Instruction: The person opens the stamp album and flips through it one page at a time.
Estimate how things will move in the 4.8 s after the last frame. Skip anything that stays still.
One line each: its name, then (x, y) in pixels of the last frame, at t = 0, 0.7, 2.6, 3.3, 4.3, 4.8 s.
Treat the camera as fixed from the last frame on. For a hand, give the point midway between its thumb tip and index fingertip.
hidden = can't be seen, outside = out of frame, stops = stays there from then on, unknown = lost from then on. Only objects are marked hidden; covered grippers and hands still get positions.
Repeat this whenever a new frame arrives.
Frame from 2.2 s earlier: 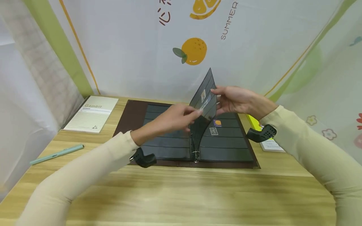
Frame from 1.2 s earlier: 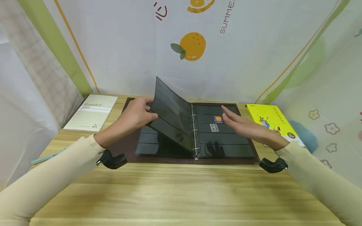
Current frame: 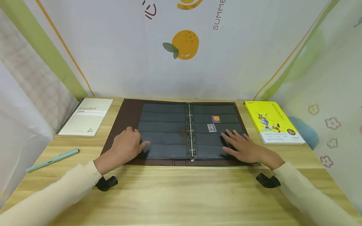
black album page with orange stamp: (219, 131) (219, 131) (216, 118) (202, 112) (184, 110) (178, 111)
left hand: (142, 143) (170, 153) (172, 154) unknown
right hand: (222, 140) (227, 110) (236, 107) (226, 92) (212, 85) (207, 85)

